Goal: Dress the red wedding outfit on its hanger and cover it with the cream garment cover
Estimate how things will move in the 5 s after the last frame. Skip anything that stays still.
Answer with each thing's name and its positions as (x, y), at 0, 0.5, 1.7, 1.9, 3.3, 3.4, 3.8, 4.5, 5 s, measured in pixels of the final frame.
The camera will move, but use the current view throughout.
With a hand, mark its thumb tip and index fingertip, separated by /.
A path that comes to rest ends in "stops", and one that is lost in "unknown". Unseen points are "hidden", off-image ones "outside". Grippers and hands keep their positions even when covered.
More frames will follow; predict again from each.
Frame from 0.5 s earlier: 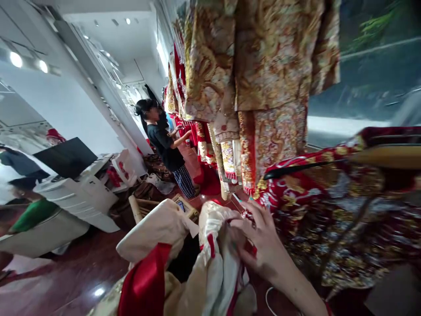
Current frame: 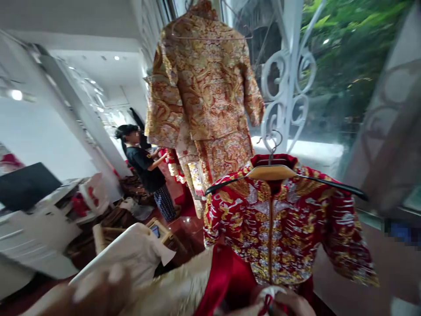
cream garment with red trim: (201, 292) (295, 300) outside outside (275, 257) (271, 256) (273, 250) (270, 248) (268, 257)

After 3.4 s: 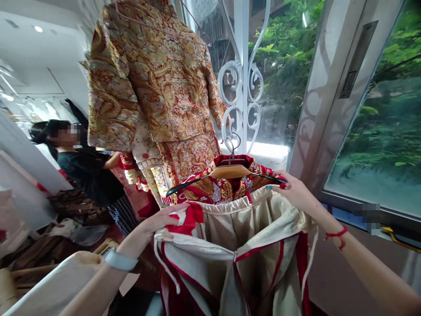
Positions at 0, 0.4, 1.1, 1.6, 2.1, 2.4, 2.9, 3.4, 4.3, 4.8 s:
cream garment with red trim: (236, 255) (236, 249) (233, 248) (231, 257) (228, 252) (234, 248) (236, 245) (239, 247) (256, 248) (242, 239)
wooden hanger with black arms: (230, 172) (234, 171) (234, 173) (236, 175) (234, 173) (234, 174) (231, 173) (232, 173) (239, 169) (235, 169)
right hand: (271, 185)/(269, 176) (276, 180)/(274, 175) (278, 186)/(280, 178) (271, 186)/(274, 181) (275, 191)/(275, 180) (274, 192)/(274, 183) (269, 189)/(268, 180) unknown

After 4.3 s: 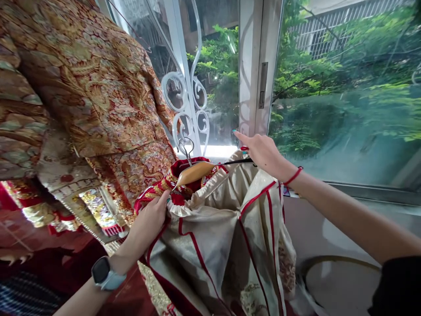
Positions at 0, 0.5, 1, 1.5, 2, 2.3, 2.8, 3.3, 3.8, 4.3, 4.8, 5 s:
cream garment with red trim: (220, 241) (208, 239) (204, 228) (209, 229) (203, 239) (199, 248) (200, 249) (192, 253) (185, 255) (186, 251) (187, 261) (189, 256)
wooden hanger with black arms: (194, 173) (191, 174) (190, 174) (186, 174) (176, 177) (174, 179) (173, 180) (173, 180) (178, 179) (181, 177) (187, 178) (190, 178)
left hand: (160, 207)/(168, 193) (171, 191)/(177, 186) (163, 198)/(168, 190) (163, 198)/(168, 193) (150, 203)/(146, 205) (142, 213)/(144, 220) (117, 196)/(113, 200) (107, 187)/(96, 200) (99, 189)/(97, 201) (105, 185)/(101, 198) (137, 172)/(137, 184) (130, 198)/(127, 198)
right hand: (253, 149)/(237, 133) (242, 169)/(235, 166) (247, 151)/(238, 155) (216, 207)/(207, 195) (226, 176)/(221, 169) (171, 193)/(160, 195) (145, 199)/(139, 201) (112, 226)/(106, 220) (140, 193)/(117, 194) (143, 207)/(142, 204) (133, 183)/(133, 183) (140, 184)/(134, 186)

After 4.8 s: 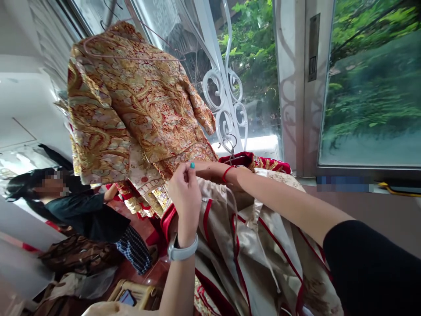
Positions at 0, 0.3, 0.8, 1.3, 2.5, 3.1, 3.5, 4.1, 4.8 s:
cream garment with red trim: (250, 250) (250, 245) (251, 238) (254, 235) (248, 238) (250, 238) (246, 238) stops
left hand: (194, 167)/(196, 178) (191, 190)/(188, 190) (195, 198)/(190, 196) (202, 206)/(187, 195) (228, 279)/(233, 288) (268, 281)/(261, 271) (271, 285)/(260, 274) (276, 288)/(268, 285) (269, 286)/(264, 294)
right hand: (189, 177)/(190, 177) (194, 178)/(191, 180) (214, 172)/(201, 168) (281, 171)/(275, 161) (255, 247)/(249, 232) (274, 271)/(278, 269) (275, 289)/(272, 289) (279, 286)/(272, 280) (283, 291)/(287, 298)

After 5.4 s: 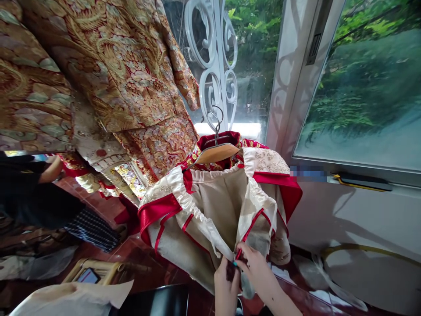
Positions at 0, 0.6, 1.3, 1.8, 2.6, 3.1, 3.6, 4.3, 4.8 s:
cream garment with red trim: (217, 224) (217, 224) (219, 229) (222, 230) (220, 226) (225, 222) (219, 216) (222, 220) (219, 215)
left hand: (237, 265)/(238, 262) (238, 270)/(241, 262) (234, 257)/(236, 257) (230, 239)/(228, 232) (220, 228)/(226, 220) (220, 233)/(223, 232) (142, 209)/(138, 207) (154, 186)/(152, 198) (136, 201)/(135, 198)
right hand: (240, 261)/(234, 255) (244, 257)/(239, 251) (232, 234)/(235, 239) (220, 226)/(224, 240) (217, 205)/(220, 216) (248, 208)/(247, 210) (279, 172)/(284, 156) (278, 160)/(274, 157) (270, 162)/(264, 159)

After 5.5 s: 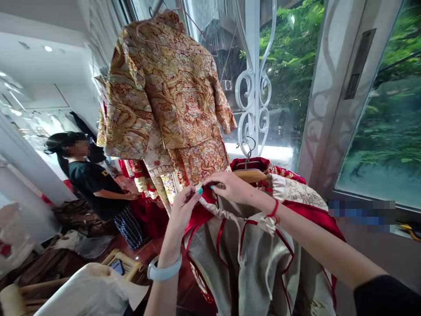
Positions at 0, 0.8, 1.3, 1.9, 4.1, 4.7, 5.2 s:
cream garment with red trim: (257, 255) (238, 241) (251, 239) (251, 245) (242, 239) stops
left hand: (203, 191)/(199, 198) (198, 170)/(197, 182) (220, 204)/(223, 208) unknown

